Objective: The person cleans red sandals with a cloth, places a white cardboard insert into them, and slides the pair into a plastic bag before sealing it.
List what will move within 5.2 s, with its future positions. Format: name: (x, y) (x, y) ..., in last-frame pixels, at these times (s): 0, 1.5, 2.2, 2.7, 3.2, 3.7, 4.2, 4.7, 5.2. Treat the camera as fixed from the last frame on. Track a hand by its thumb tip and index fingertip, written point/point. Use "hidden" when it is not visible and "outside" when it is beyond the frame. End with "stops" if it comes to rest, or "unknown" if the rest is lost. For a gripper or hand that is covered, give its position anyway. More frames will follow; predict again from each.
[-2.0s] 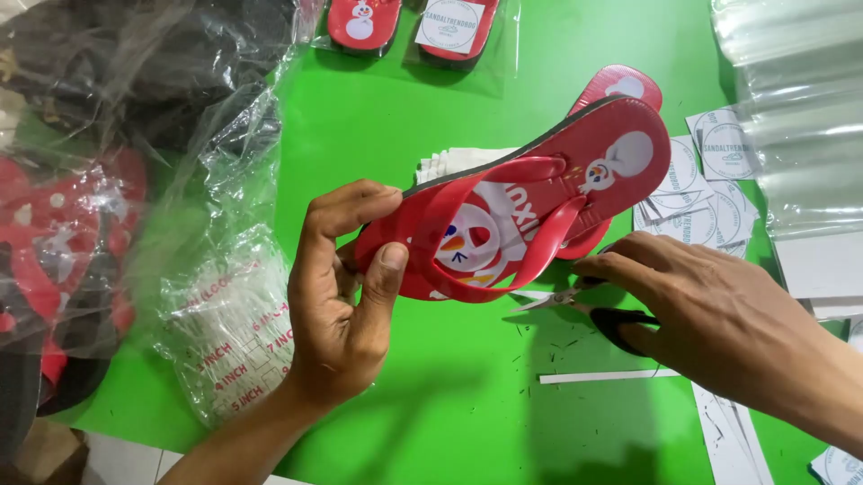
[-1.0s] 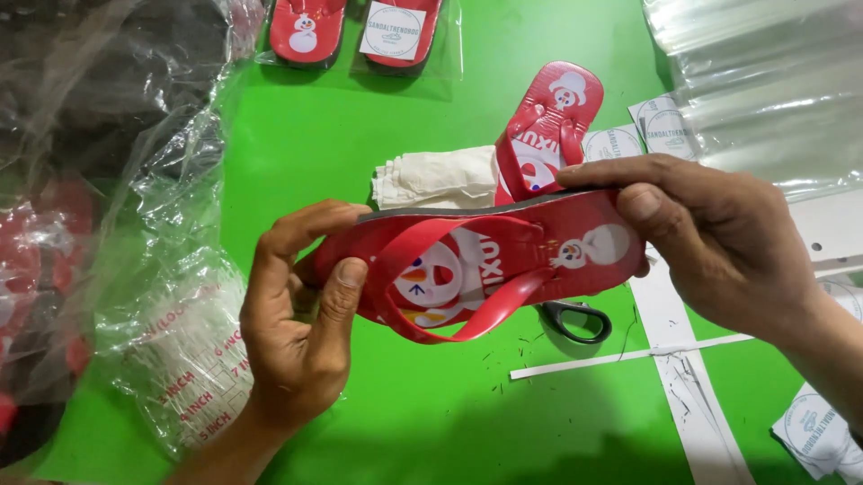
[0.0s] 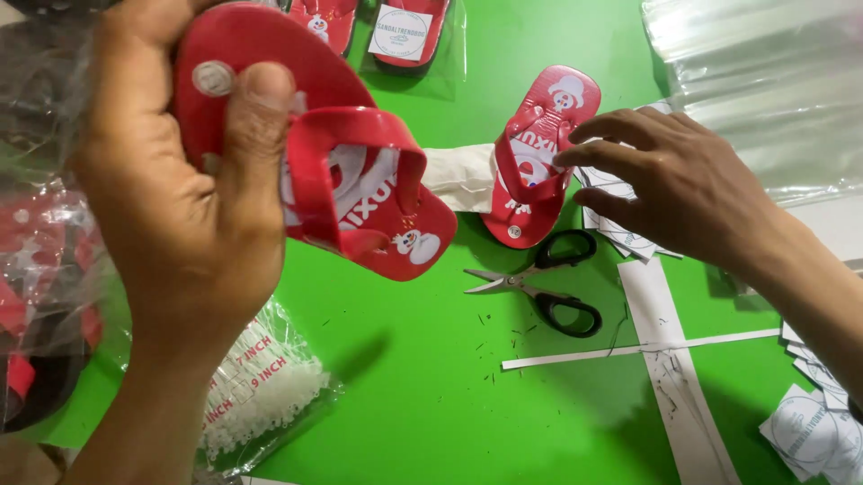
red snowman flip-flop (first of pair): (337, 164) (375, 174) (381, 207) (353, 201) (316, 213) stops
red snowman flip-flop (second of pair): (539, 156) (539, 156) (526, 138) (461, 173) (471, 164) (425, 155) (401, 143) (407, 148) (406, 151)
folded white cloth: (452, 178) (539, 408) (540, 445) (540, 445) (503, 457) (544, 76) (494, 271) (512, 190) (499, 407)
thin white paper strip: (641, 349) (641, 349) (641, 349) (641, 349) (641, 349) (641, 349) (641, 349) (641, 349) (551, 413)
left hand: (268, 62)/(236, 30) (400, 70)/(430, 73) (395, 171)/(403, 144) (410, 176)/(389, 147) (458, 139)/(429, 105) (394, 112)/(376, 112) (369, 98)/(348, 107) (365, 99)/(354, 95) (370, 102)/(359, 98)
right hand: (579, 199)/(557, 161) (554, 391)/(523, 386) (557, 172)/(544, 150) (439, 152)/(466, 203) (530, 452)/(502, 433) (541, 88)/(551, 69) (527, 272)/(501, 262) (532, 195)/(506, 179) (526, 405)/(493, 406)

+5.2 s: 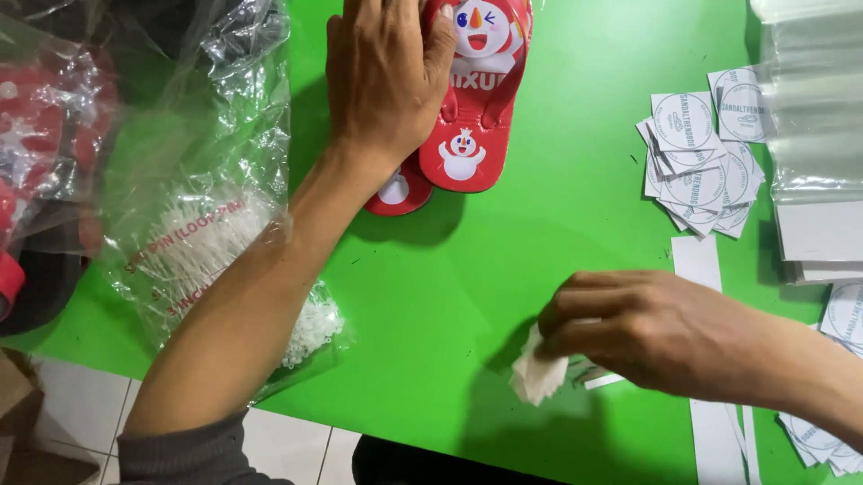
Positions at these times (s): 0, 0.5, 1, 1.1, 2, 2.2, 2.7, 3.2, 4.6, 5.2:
red snowman flip-flop (first of pair): (392, 124) (392, 124) (392, 124) (392, 124) (392, 124) (392, 124) (393, 149) (402, 144) (411, 137) (411, 137)
red snowman flip-flop (second of pair): (475, 75) (478, 82) (508, 115) (507, 119) (504, 123) (504, 121) (503, 117) (503, 117) (550, 111) (529, 129)
folded white cloth: (542, 366) (513, 369) (508, 266) (532, 296) (588, 143) (621, 124) (411, 172) (475, 278) (560, 292) (560, 292)
thin white paper strip: (607, 379) (680, 360) stops
left hand: (448, 5)/(429, 2) (469, 14)/(431, 31) (503, 81)/(468, 53) (503, 79)/(466, 47) (503, 78)/(469, 50) (520, 75)/(465, 44) (456, 50)/(447, 49) (456, 47)/(448, 49) (580, 189)/(571, 150) outside
right hand: (571, 367)/(537, 365) (549, 344)/(502, 368) (538, 266)/(508, 254) (563, 290)/(513, 290) (620, 135)/(580, 133) (652, 104)/(613, 109) (445, 174)/(425, 164) (511, 272)/(469, 266) outside outside

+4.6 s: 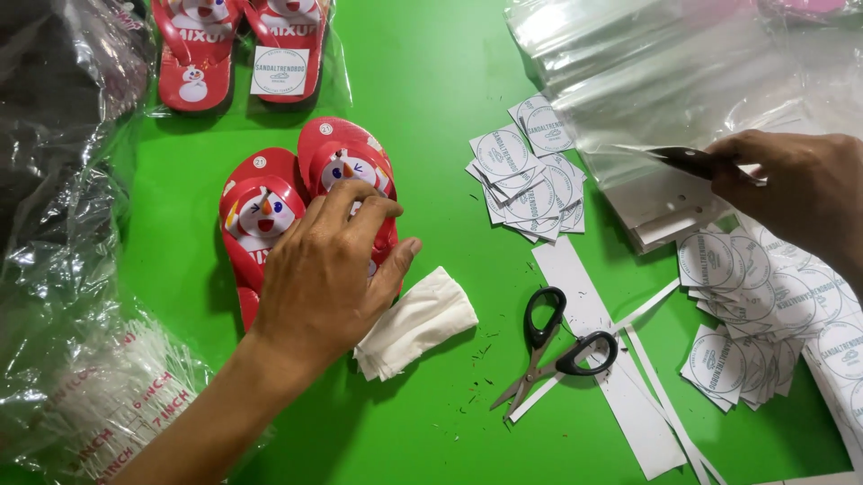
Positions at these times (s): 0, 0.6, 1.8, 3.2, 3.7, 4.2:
red snowman flip-flop (second of pair): (353, 195) (319, 226) (319, 226) (393, 216) (404, 257) (403, 256)
clear plastic bag with white header: (701, 115) outside (318, 152) (241, 69) (393, 41) (430, 76)
left hand: (412, 245)/(394, 216) (600, 36)/outside (439, 328)/(457, 259) (63, 62)/(105, 61) (302, 19)/(313, 40) (407, 115)/(373, 30)
right hand: (710, 169)/(702, 154) outside (206, 213)/(207, 72) (387, 176)/(358, 159) (367, 244)/(324, 239) (443, 252)/(411, 245)

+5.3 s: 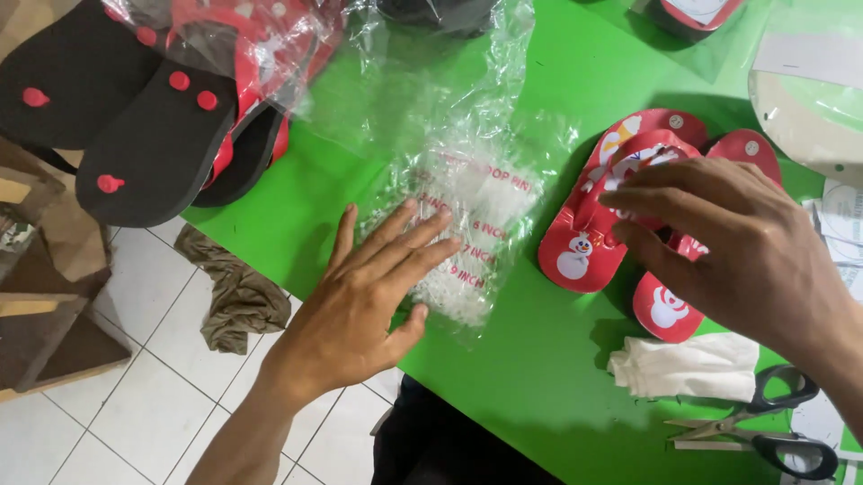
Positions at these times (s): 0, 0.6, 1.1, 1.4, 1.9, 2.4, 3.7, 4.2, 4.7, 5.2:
bag of white loop pins: (458, 222) (466, 222) (465, 221) (462, 222) (458, 218) (462, 219) (420, 197) stops
single white loop pin: hidden hidden hidden hidden (524, 135) (591, 102) (811, 331) (783, 325) (772, 280) outside
left hand: (422, 304)/(458, 239) (392, 270)/(442, 257) (393, 268)/(444, 255) (392, 266)/(441, 264) (391, 267)/(436, 268) (393, 267)/(437, 263) (825, 325)/(804, 327) (800, 309)/(778, 313) (749, 259)/(735, 252) (667, 188)/(672, 190)
right hand: (621, 238)/(610, 206) (573, 134)/(540, 132) (528, 143)/(504, 134) (533, 149)/(510, 135) (530, 128)/(530, 142) (599, 82)/(593, 86) (787, 347)/(820, 327) (762, 342)/(786, 323) (809, 308)/(825, 300) outside

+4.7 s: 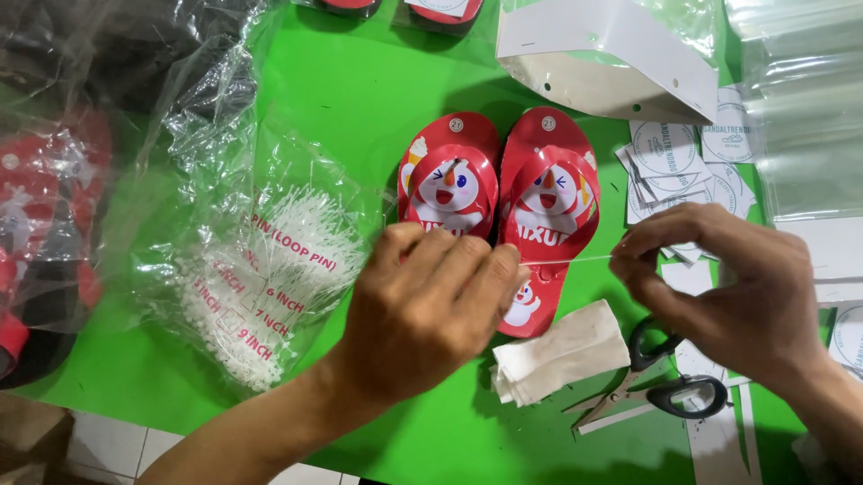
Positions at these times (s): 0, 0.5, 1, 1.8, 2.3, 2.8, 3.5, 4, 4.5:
single white loop pin: (566, 261) (685, 224) (562, 216) (502, 218) (504, 209) (514, 216) (514, 213) (509, 210) (511, 223)
left hand: (525, 257)/(509, 255) (447, 203)/(455, 202) (443, 196)/(453, 210) (495, 227)/(489, 218) (426, 181)/(450, 179) (427, 179)/(433, 165) (446, 188)/(457, 171) (463, 201)/(466, 190) (500, 244)/(504, 228)
right hand: (622, 268)/(626, 259) (697, 212)/(707, 213) (594, 203)/(602, 212) (536, 210)/(516, 203) (526, 207)/(532, 197) (528, 221)/(531, 215) stops

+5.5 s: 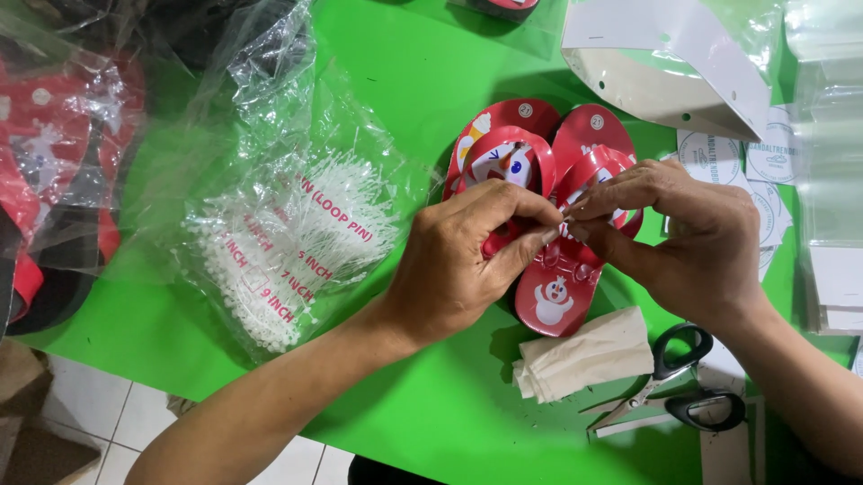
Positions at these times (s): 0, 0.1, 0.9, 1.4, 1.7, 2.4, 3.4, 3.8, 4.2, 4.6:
red snowman flip-flop (first of pair): (496, 199) (496, 199) (496, 199) (496, 199) (496, 199) (496, 199) (491, 213) (539, 189) outside (804, 335)
red snowman flip-flop (second of pair): (574, 220) (574, 220) (574, 220) (574, 220) (574, 220) (574, 220) (574, 220) (611, 247) (862, 236) (801, 225)
clear plastic bag with white header: (670, 38) (670, 38) (670, 38) (670, 38) (670, 38) (670, 38) (670, 38) (670, 38) (670, 38) (734, 4)
single white loop pin: (562, 221) (562, 221) (560, 219) (560, 219) (559, 220) (556, 226) (534, 238) (574, 253) outside hidden
left hand: (555, 231)/(553, 220) (553, 229)/(554, 218) (544, 233)/(547, 222) (545, 231)/(545, 222) (546, 232)/(547, 223) (556, 231)/(550, 225) (463, 175)/(486, 134) (525, 172)/(511, 106) (642, 23)/outside (692, 2)/(682, 37)
right hand: (571, 225)/(582, 216) (574, 221)/(582, 217) (567, 226)/(594, 204) (570, 221)/(595, 205) (563, 228)/(585, 214) (564, 241)/(579, 194) (584, 216)/(523, 175) (633, 217)/(589, 173) outside outside

